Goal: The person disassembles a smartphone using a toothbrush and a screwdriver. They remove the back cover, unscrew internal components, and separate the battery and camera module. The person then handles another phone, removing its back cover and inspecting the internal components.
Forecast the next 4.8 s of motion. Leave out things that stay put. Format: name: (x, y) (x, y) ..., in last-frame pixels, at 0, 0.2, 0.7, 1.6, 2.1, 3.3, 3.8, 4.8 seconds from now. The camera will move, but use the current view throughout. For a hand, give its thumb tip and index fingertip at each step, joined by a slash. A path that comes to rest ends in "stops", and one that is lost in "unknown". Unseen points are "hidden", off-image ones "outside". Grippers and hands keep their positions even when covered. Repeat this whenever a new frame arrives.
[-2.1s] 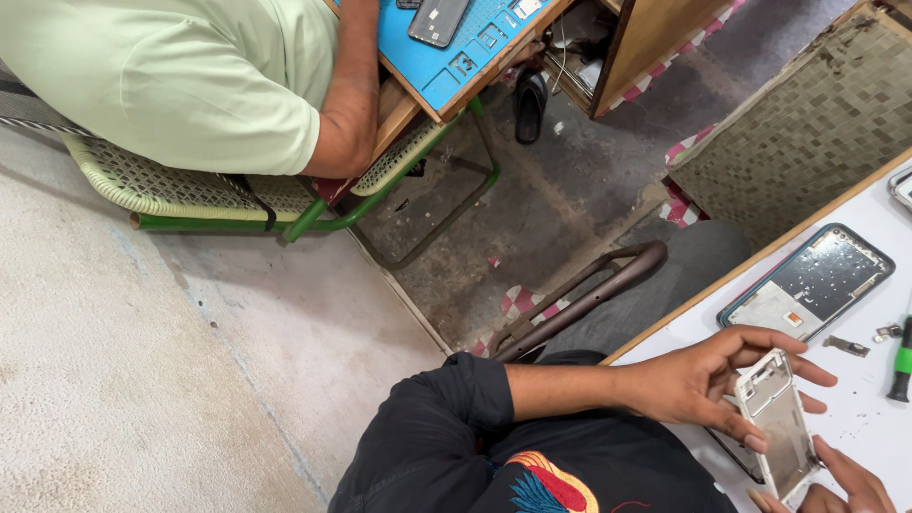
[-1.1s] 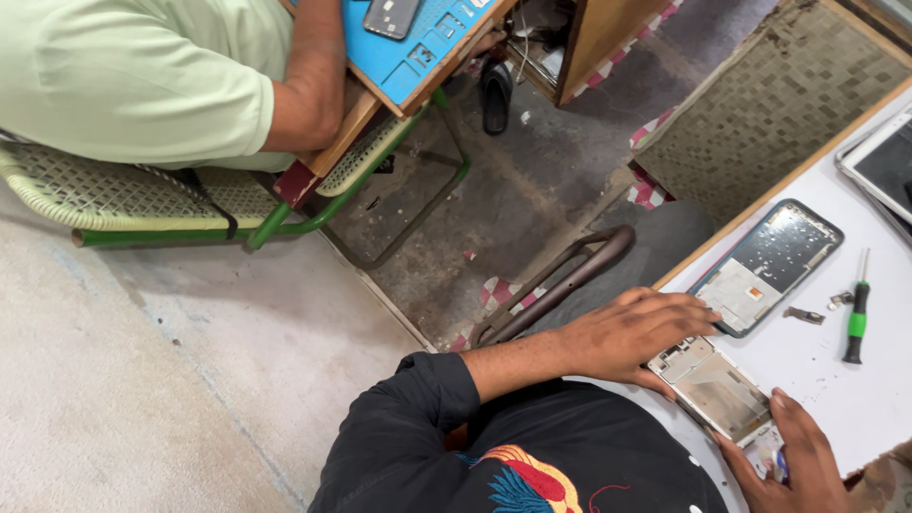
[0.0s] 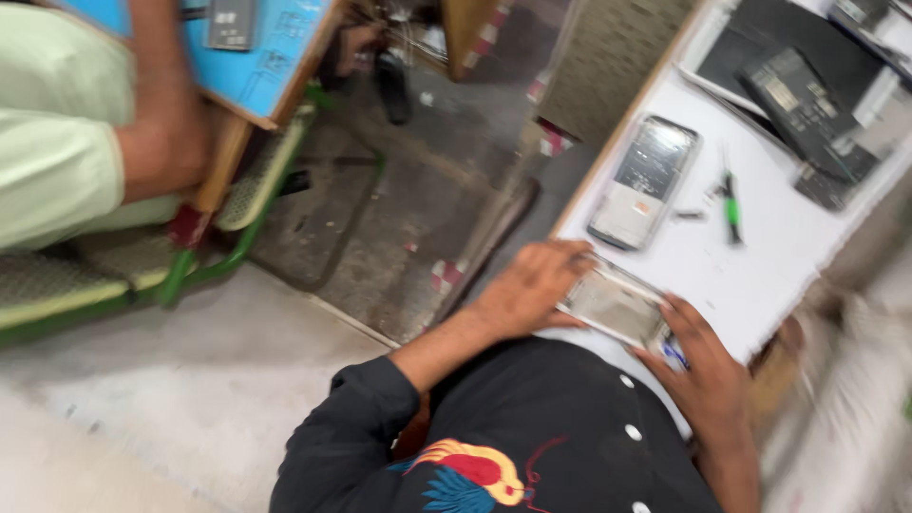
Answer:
white and silver phone frame: (616, 304) (617, 305) (618, 307) (619, 307) (619, 310) (621, 322) stops
pink and blue toothbrush: (673, 355) (663, 357) (654, 362) (691, 349) (678, 346) (719, 349) (704, 338) (712, 319)
left hand: (580, 325)/(593, 262) (578, 325)/(591, 261) (567, 328)/(591, 254) (573, 317)/(600, 258) (572, 317)/(605, 263) (584, 253)/(585, 208) (627, 266)/(610, 176) (580, 224)/(614, 175)
right hand: (633, 348)/(665, 304) (632, 347)/(665, 301) (621, 357)/(660, 304) (638, 354)/(685, 297) (637, 349)/(677, 291) (752, 325)/(765, 299) (726, 321)/(727, 297) (709, 318)/(742, 291)

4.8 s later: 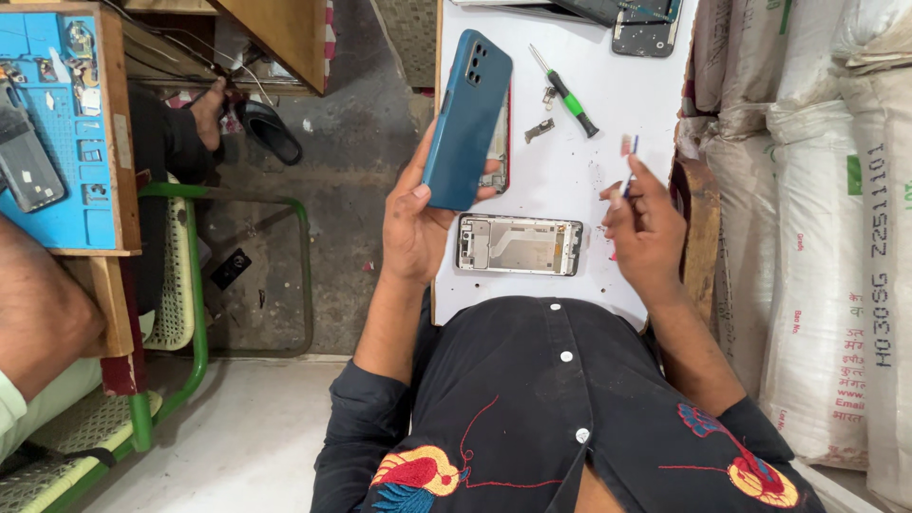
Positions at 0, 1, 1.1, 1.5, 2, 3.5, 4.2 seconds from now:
pink and blue toothbrush: (623, 197) (588, 225) (597, 225) stops
blue phone back cover: (467, 121) (579, 161) (591, 169) (597, 176) (574, 190) (560, 203) (546, 188)
black Oppo phone body with battery: (467, 121) (579, 161) (591, 169) (599, 177) (573, 194) (560, 208) (546, 191)
left hand: (426, 188)/(446, 121) (553, 240)/(529, 162) (560, 246)/(549, 172) (537, 235)/(528, 189) (494, 181)/(517, 167) (500, 182)/(521, 172) (467, 152)/(498, 146)
right hand: (612, 200)/(628, 159) (619, 179)/(613, 138) (640, 163)/(636, 130) (704, 165)/(677, 136) (669, 169)/(645, 153) (634, 194)/(612, 182) (636, 176)/(608, 165)

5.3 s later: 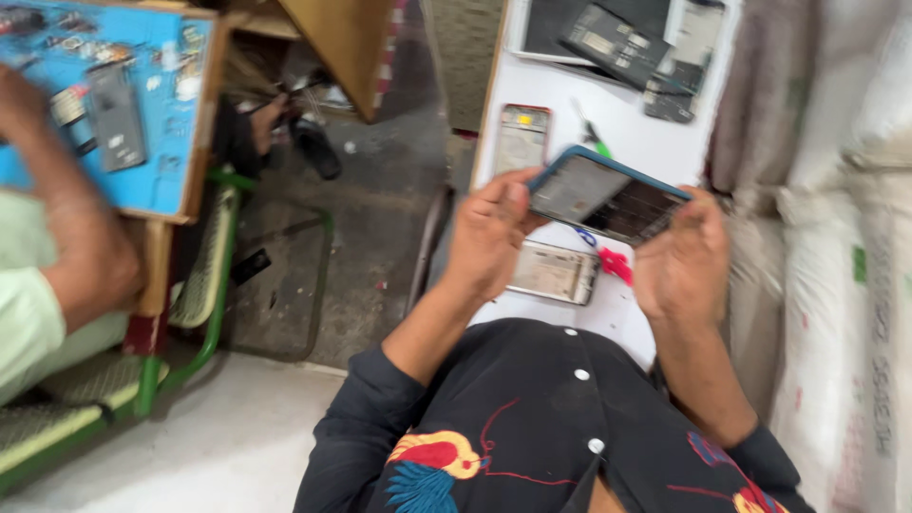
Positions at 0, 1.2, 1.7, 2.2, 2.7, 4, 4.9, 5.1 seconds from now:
blue phone back cover: (608, 197) (591, 214) (575, 186) (557, 203) (556, 202) (561, 195) (569, 186) (571, 187)
black Oppo phone body with battery: (608, 200) (594, 213) (578, 187) (569, 206) (564, 204) (565, 195) (574, 185) (577, 186)
left hand: (518, 187)/(546, 174) (528, 232)/(542, 156) (542, 239)/(527, 135) (558, 255)/(547, 140) (554, 251)/(545, 146) (554, 249)/(541, 156) (563, 241)/(543, 150) (564, 242)/(544, 150)
right hand: (690, 213)/(679, 203) (667, 181)/(649, 179) (650, 154)/(629, 139) (556, 256)/(555, 176) (555, 242)/(563, 180) (553, 243)/(558, 180) (547, 236)/(556, 193) (550, 230)/(560, 190)

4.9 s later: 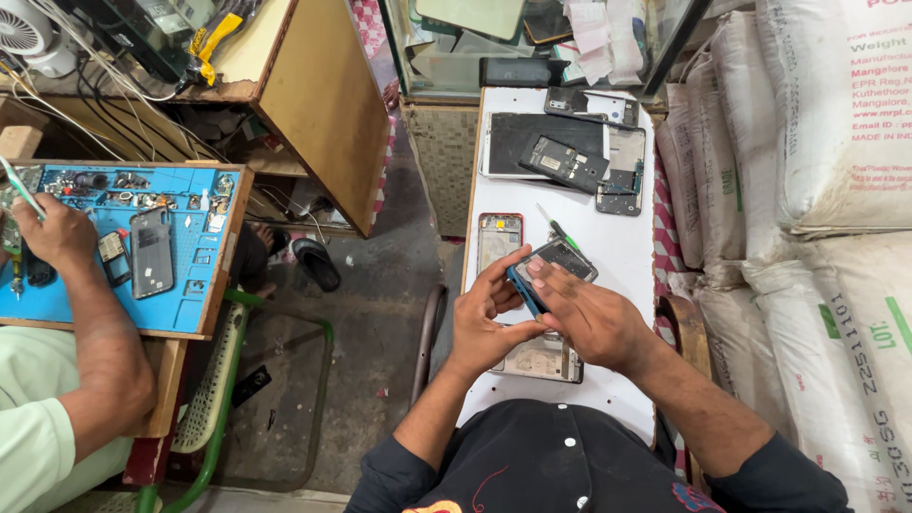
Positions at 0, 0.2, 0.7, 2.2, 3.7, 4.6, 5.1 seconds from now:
blue phone back cover: (549, 275) (550, 276) (542, 290) (573, 284) (603, 254) (550, 242) (552, 237)
black Oppo phone body with battery: (553, 274) (555, 274) (549, 287) (577, 279) (612, 252) (564, 250) (572, 262)
left hand: (552, 322)/(523, 248) (553, 323)/(523, 248) (553, 328)/(520, 251) (539, 315)/(545, 264) (544, 315)/(553, 265) (533, 307)/(517, 253) (527, 303)/(512, 253)
right hand: (538, 319)/(539, 282) (539, 314)/(542, 279) (544, 343)/(530, 267) (532, 356)/(531, 301) (559, 341)/(565, 322) (584, 310)/(578, 299) (601, 287)/(608, 263)

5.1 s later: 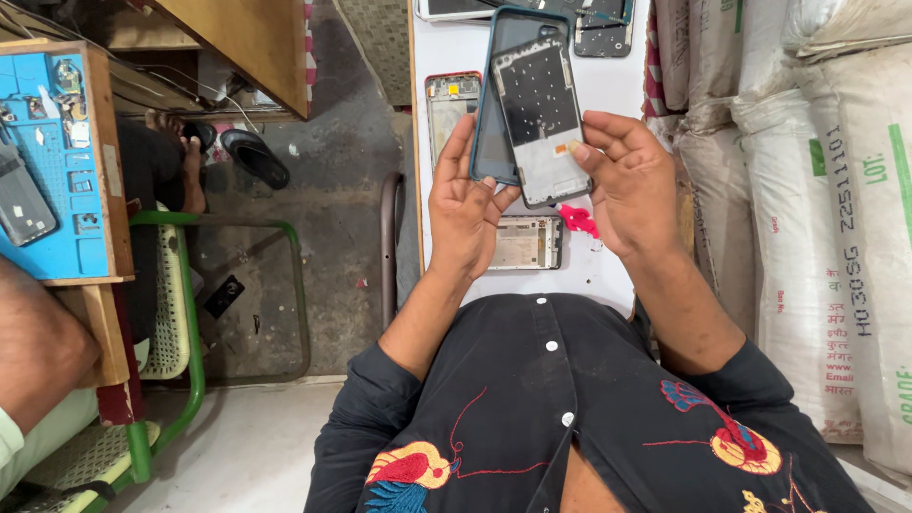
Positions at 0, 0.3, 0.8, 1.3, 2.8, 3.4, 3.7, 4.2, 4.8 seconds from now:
blue phone back cover: (516, 94) (498, 97) (434, 121) (445, 125) stops
black Oppo phone body with battery: (543, 123) (549, 144) (592, 127) (594, 116) (513, 127) (497, 120) (502, 124) (500, 142) (500, 150)
left hand: (493, 182)/(469, 119) (472, 174)/(450, 117) (419, 189)/(398, 140) (443, 193)/(424, 159) (522, 181)/(507, 116) (493, 166)/(512, 103) (488, 185)/(529, 111) (459, 199)/(528, 123) (435, 182)/(527, 136)
right hand: (579, 151)/(587, 118) (585, 166)/(589, 139) (618, 153)/(620, 128) (624, 144)/(624, 116) (576, 153)/(561, 137) (535, 199)/(532, 164) (532, 202)/(538, 172) (582, 189)/(582, 168) (582, 186)/(582, 164)

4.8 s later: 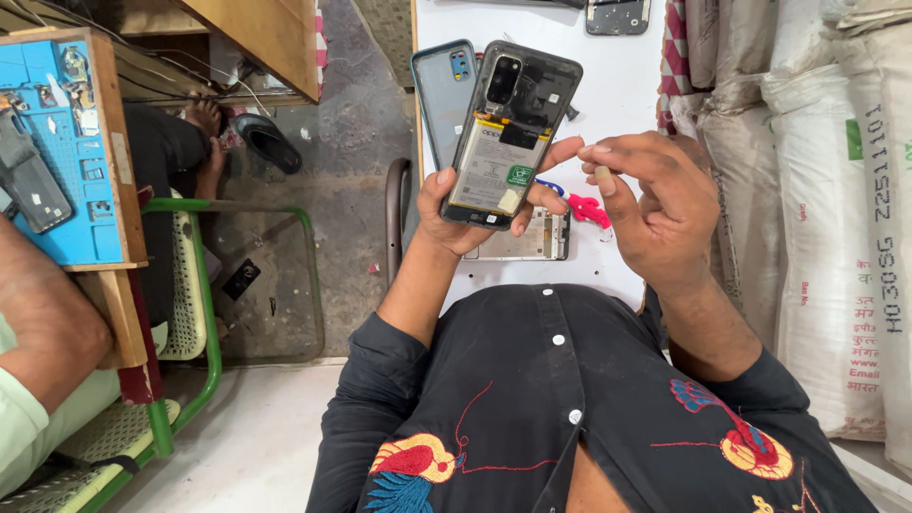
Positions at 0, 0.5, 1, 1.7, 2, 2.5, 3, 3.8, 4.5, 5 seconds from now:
black Oppo phone body with battery: (510, 135) (535, 160) (536, 169) (540, 170) (541, 173) (548, 168) (551, 168) (549, 171) (554, 174) (544, 169)
left hand: (442, 170)/(539, 121) (479, 188)/(546, 177) (497, 186)/(558, 162) (500, 189)/(562, 152) (506, 196)/(563, 147) (496, 195)/(563, 134) (495, 191)/(569, 130) (492, 198)/(565, 141) (499, 198)/(572, 143) (489, 192)/(559, 136)
right hand: (595, 174)/(596, 151) (553, 170)/(589, 119) (565, 161)/(583, 116) (576, 154)/(580, 140) (575, 157)/(582, 144) (581, 152)/(594, 139) (591, 145)/(600, 140) (583, 162)/(593, 148) (592, 146)/(593, 139) (614, 146)/(610, 123)

